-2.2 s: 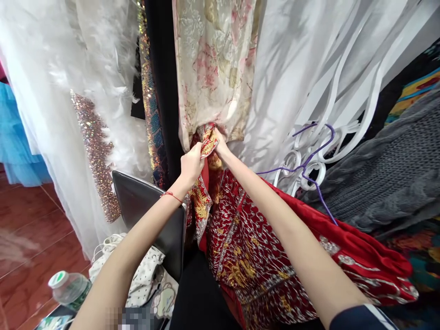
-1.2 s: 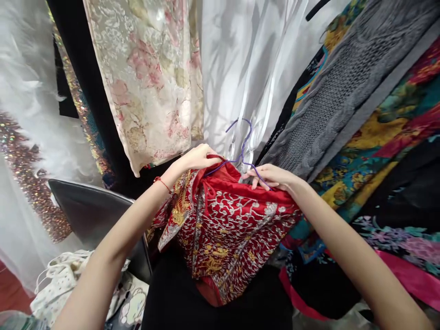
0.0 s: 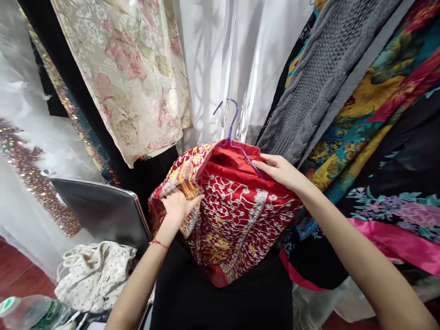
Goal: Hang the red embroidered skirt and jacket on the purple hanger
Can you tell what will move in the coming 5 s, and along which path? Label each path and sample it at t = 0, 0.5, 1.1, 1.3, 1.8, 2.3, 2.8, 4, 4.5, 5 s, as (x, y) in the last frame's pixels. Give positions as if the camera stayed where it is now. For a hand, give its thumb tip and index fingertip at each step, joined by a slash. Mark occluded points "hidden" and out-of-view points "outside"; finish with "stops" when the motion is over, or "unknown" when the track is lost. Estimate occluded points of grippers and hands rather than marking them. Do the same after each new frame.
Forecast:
red and gold embroidered jacket: (180, 182) (166, 158) (172, 150) (170, 173) (209, 160) (196, 181) (198, 184) (227, 191) (226, 194) (221, 194)
red embroidered skirt: (237, 215) (231, 217) (231, 213) (231, 213) (231, 213) (231, 213) (245, 227) (220, 243) stops
left hand: (200, 195)/(176, 191) (158, 155)/(157, 149) (162, 149)/(165, 139) (171, 158)/(173, 157) (166, 183)/(157, 182) (221, 195)/(214, 201) (271, 184)/(267, 189) (217, 174)/(215, 180) (188, 161)/(183, 156) (178, 156)/(178, 167)
right hand: (250, 162)/(244, 162) (253, 180)/(250, 179) (277, 164)/(274, 168) (284, 171)/(284, 179) (311, 179)/(315, 191) (286, 204)/(289, 207) (311, 191)/(313, 208) (261, 180)/(273, 188) (269, 177)/(277, 165) (262, 164)/(264, 168)

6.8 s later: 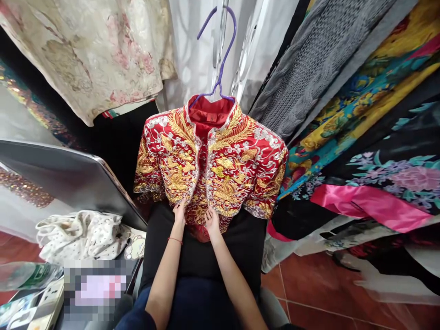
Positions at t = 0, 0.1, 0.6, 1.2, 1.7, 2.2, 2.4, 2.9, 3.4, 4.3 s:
right hand: (210, 205)/(209, 203) (210, 207)/(208, 206) (207, 213)/(204, 213) (202, 224)/(204, 224) (203, 223)/(205, 225) (204, 222)/(206, 227) (204, 222)/(207, 225) (204, 221)/(206, 225) (202, 222)/(203, 233) (206, 198)/(203, 206)

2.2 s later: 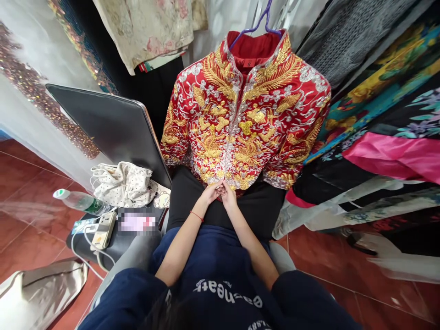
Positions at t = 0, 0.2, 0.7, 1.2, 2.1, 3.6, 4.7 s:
red and gold embroidered jacket: (239, 115) (239, 117) (237, 118) (237, 121) (234, 123) (236, 106) (234, 107)
left hand: (224, 180)/(222, 186) (223, 180)/(222, 184) (223, 181)/(220, 179) (221, 181)/(218, 178) (226, 182)/(221, 182) (223, 116)/(222, 117) (191, 65)/(183, 83)
right hand: (223, 180)/(224, 186) (223, 180)/(225, 184) (222, 181)/(224, 185) (221, 181)/(221, 190) (228, 154)/(226, 161) (235, 89)/(232, 111) (306, 67)/(306, 89)

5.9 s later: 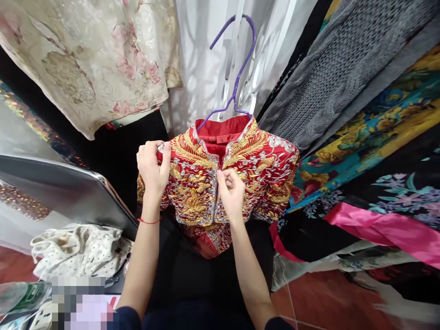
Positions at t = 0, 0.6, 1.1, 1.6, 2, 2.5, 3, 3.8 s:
red and gold embroidered jacket: (214, 174) (219, 173) (222, 173) (221, 174) (222, 177) (235, 178) (274, 213) (234, 316)
left hand: (166, 146)/(166, 149) (211, 203)/(206, 211) (201, 212)/(197, 218) (183, 205)/(182, 225) (198, 180)/(185, 171) (176, 145)/(162, 133) (160, 150)/(151, 139) (239, 309)/(231, 266)
right hand: (219, 173)/(221, 184) (211, 210)/(212, 218) (207, 215)/(209, 224) (210, 211)/(212, 216) (243, 151)/(258, 133) (252, 146)/(258, 140) (316, 169)/(310, 173) outside/(201, 296)

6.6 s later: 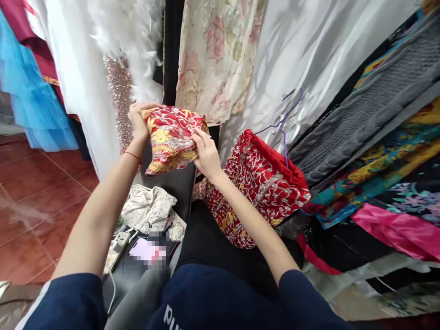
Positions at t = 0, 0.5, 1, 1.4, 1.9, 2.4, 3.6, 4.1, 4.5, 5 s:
red and gold embroidered jacket: (172, 138) (171, 155) (163, 148) (168, 152) stops
red embroidered skirt: (258, 188) (258, 188) (255, 187) (262, 176) (280, 162) (269, 174) (268, 178) (280, 165) (280, 166) (287, 159)
left hand: (147, 101)/(153, 109) (145, 154)/(151, 156) (217, 149)/(220, 148) (240, 131)/(237, 129) (245, 143)/(235, 154) (251, 149)/(239, 157) (237, 158)/(239, 155) (247, 151)/(235, 156) (246, 151)/(236, 159) (259, 150)/(251, 153)
right hand: (197, 152)/(188, 138) (177, 182)/(170, 178) (255, 177)/(253, 174) (281, 173)/(276, 173) (248, 167)/(243, 176) (304, 202)/(295, 206) (253, 205)/(254, 209) (248, 157)/(245, 163) (247, 167)/(243, 177) (247, 161)/(240, 169)

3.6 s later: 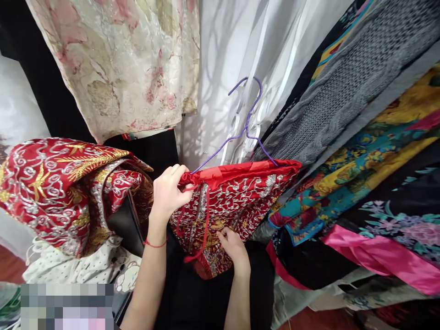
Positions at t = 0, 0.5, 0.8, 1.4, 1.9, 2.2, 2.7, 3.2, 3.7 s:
red embroidered skirt: (227, 209) (233, 208) (233, 207) (236, 209) (231, 210) (224, 212) (226, 213) (223, 225) (237, 246)
left hand: (185, 184)/(187, 180) (198, 173)/(181, 182) (197, 173)/(185, 185) (208, 176)/(199, 179) (204, 181)/(195, 195) (197, 176)/(183, 186) (169, 150)/(171, 145) (181, 174)/(179, 177) (202, 212)/(194, 197)
right hand: (219, 231)/(221, 238) (198, 182)/(197, 189) (199, 196)/(197, 209) (193, 193)/(187, 203) (191, 225)/(187, 230) (241, 191)/(247, 181) (288, 192)/(283, 188) (286, 195)/(285, 194) (297, 241)/(308, 233)

